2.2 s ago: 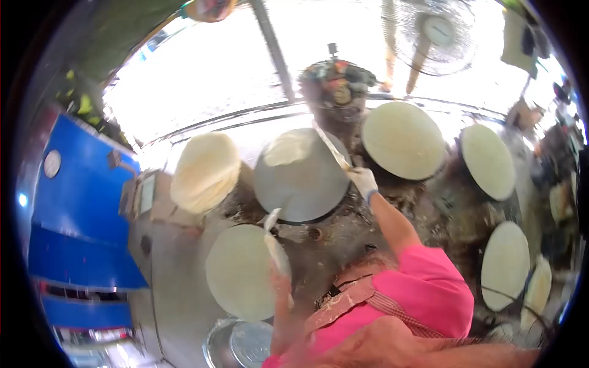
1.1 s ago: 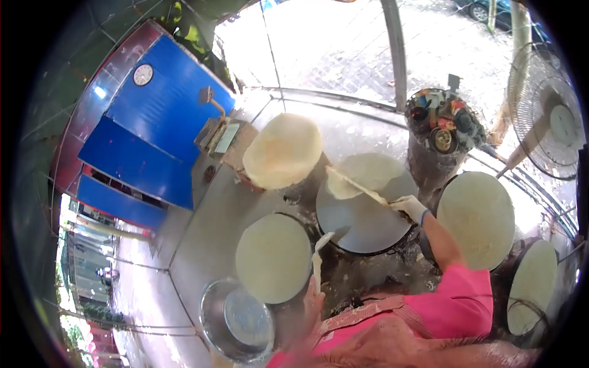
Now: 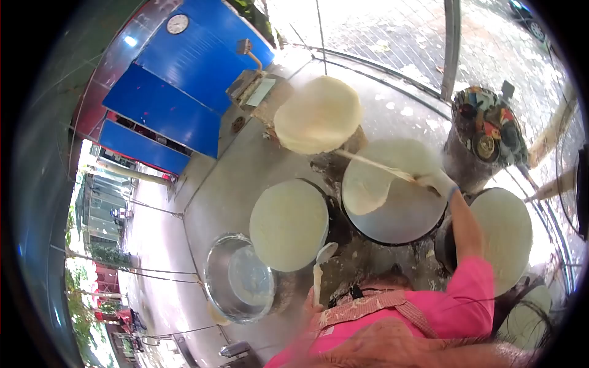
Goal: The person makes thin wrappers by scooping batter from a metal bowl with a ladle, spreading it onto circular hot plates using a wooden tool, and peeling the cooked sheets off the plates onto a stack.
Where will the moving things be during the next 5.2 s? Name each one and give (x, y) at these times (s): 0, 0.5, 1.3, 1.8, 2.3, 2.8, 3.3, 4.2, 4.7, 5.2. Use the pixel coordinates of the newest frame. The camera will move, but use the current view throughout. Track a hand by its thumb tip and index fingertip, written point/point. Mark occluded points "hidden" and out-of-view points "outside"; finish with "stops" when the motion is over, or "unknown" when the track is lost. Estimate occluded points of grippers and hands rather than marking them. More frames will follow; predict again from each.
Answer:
metal ladle with pale handle: (318, 271) (314, 280) (266, 303) (276, 307) (310, 303) (327, 294) (306, 287) (335, 233) (329, 259) (344, 302)
long wooden spreader: (385, 168) (396, 192) (391, 261) (394, 242) (383, 258) (435, 195) (435, 219) (436, 225) (382, 249) (442, 302)
left hand: (322, 305)/(314, 286) (317, 312)/(309, 293) (259, 329)/(269, 314) (270, 329)/(279, 316) (295, 318)/(302, 311) (307, 312)/(311, 308) (301, 304)/(302, 304) (340, 247)/(333, 252) (329, 271)/(327, 271) (328, 307)/(314, 313)
right hand: (424, 188)/(425, 189) (420, 193)/(423, 194) (385, 292)/(390, 290) (389, 269)/(394, 267) (396, 279)/(399, 276) (437, 231)/(439, 230) (421, 247)/(420, 247) (437, 256)/(440, 254) (392, 286)/(399, 279) (423, 322)/(428, 322)

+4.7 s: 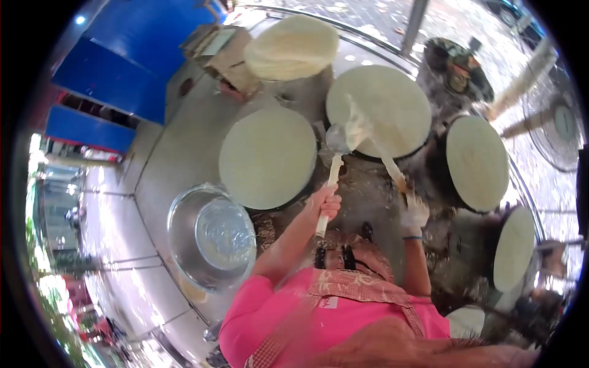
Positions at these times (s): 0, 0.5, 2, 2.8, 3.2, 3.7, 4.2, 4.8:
metal ladle with pale handle: (334, 172) (362, 221) (431, 301) (429, 271) (432, 288) (445, 322) (436, 312) (437, 310)
long wooden spreader: (387, 159) (456, 207) (468, 362) hidden hidden outside outside (475, 366)
thin round wrapper: (465, 323) (465, 323) (444, 321) (465, 350) outside outside outside outside
left hand: (336, 186)/(334, 188) (343, 231)/(330, 241) (422, 300)/(424, 305) (418, 269)/(415, 273) (424, 286)/(418, 290) (439, 320)/(439, 324) (434, 311)/(432, 315) (428, 312)/(430, 314)
right hand: (404, 197)/(410, 188) (442, 232)/(445, 233) outside outside outside outside outside outside

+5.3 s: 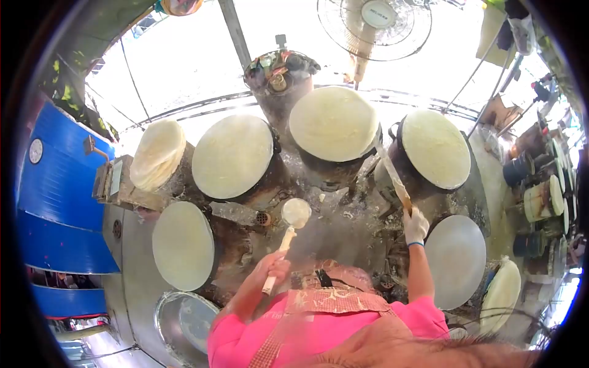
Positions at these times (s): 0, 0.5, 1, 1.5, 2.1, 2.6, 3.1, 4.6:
metal ladle with pale handle: (285, 242) (284, 222) (292, 224) (285, 231) (228, 285) (206, 317) (195, 302) (181, 304)
long wooden spreader: (394, 177) (392, 150) (374, 86) (350, 73) (246, 48) (147, 97) (105, 183) hidden
thin round wrapper: (333, 123) (333, 123) (333, 123) (330, 122) (299, 109) (235, 121) (137, 140) (158, 156)
left hand: (284, 252)/(285, 256) (281, 236)/(284, 238) (292, 240)/(300, 231) (286, 246)/(290, 254) (232, 295)/(232, 307) (214, 325)/(218, 335) (204, 311)/(209, 319) (190, 311)/(191, 310)
right hand: (407, 211)/(413, 210) (394, 177)/(399, 179) (375, 119)/(380, 122) (366, 115)/(372, 118) (311, 80)/(316, 74) (189, 88)/(195, 83) (118, 130)/(118, 127) (157, 168)/(154, 167)

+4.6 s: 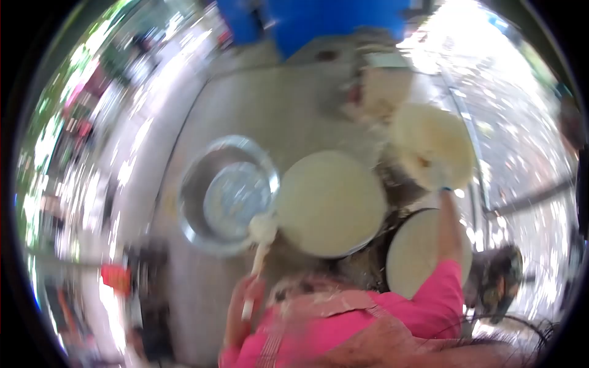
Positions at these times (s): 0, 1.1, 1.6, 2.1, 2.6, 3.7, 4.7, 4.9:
metal ladle with pale handle: (259, 259) (190, 210) (208, 210) (108, 183) (165, 237) outside (456, 343) (413, 318)
long wooden spreader: hidden (209, 208) (213, 214) (163, 167) (219, 244) outside outside outside
left hand: (253, 274)/(255, 281) (194, 218)/(194, 217) (211, 214)/(210, 212) (117, 202)/(117, 193) (164, 239)/(161, 245) outside (437, 338)/(454, 335) (393, 316)/(409, 312)
right hand: (425, 165)/(426, 159) (220, 221)/(228, 221) (221, 227)/(230, 229) (189, 211)/(194, 201) (240, 281)/(247, 279) outside outside outside

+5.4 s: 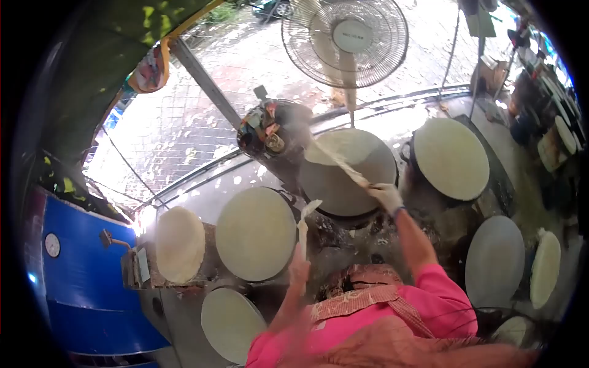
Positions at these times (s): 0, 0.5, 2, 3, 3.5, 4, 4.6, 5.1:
metal ladle with pale handle: (303, 236) (309, 237) (316, 291) (284, 325) (294, 324) (317, 301) (329, 287) (308, 292)
long wooden spreader: (345, 167) (360, 146) (354, 179) (374, 229) (375, 218) (365, 225) (375, 146) (373, 179)
left hand: (304, 262)/(297, 244) (320, 266)/(307, 251) (337, 309)/(323, 300) (292, 356)/(290, 334) (302, 352)/(302, 334) (320, 326)/(323, 324) (333, 314)/(329, 323) (313, 310)/(310, 319)
right hand: (371, 191)/(370, 187) (387, 166)/(387, 170) (386, 163)/(383, 165) (381, 251)/(384, 249) (378, 231)/(380, 230) (385, 232)/(387, 230) (395, 170)/(396, 169) (386, 213)/(384, 211)

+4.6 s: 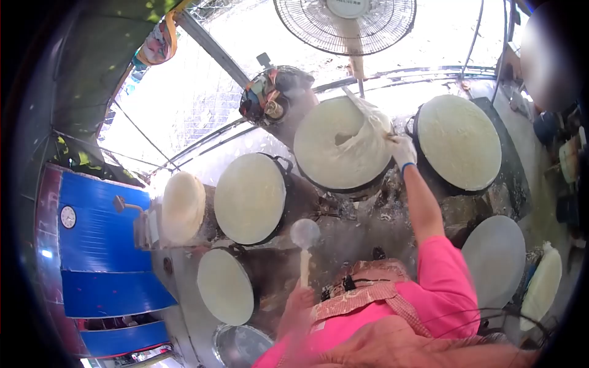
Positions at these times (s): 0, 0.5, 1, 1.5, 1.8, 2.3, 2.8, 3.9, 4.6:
metal ladle with pale handle: (305, 260) (283, 262) (281, 238) (315, 183) (299, 218) (274, 302) outside outside outside
long wooden spreader: (371, 118) (364, 153) (367, 156) (364, 178) (351, 191) (290, 289) (251, 342) (257, 361) outside
left hand: (305, 288)/(299, 296) (286, 280)/(281, 289) (284, 255)/(278, 263) (325, 191)/(318, 189) (301, 229)/(307, 229) (275, 311)/(281, 305) outside outside outside
right hand: (390, 145)/(392, 144) (374, 190)/(374, 188) (389, 169)/(392, 170) (387, 205)/(391, 205) (375, 222)/(381, 213) (377, 201)/(392, 202) (262, 331)/(261, 324) (263, 363)/(263, 358) outside/(255, 367)

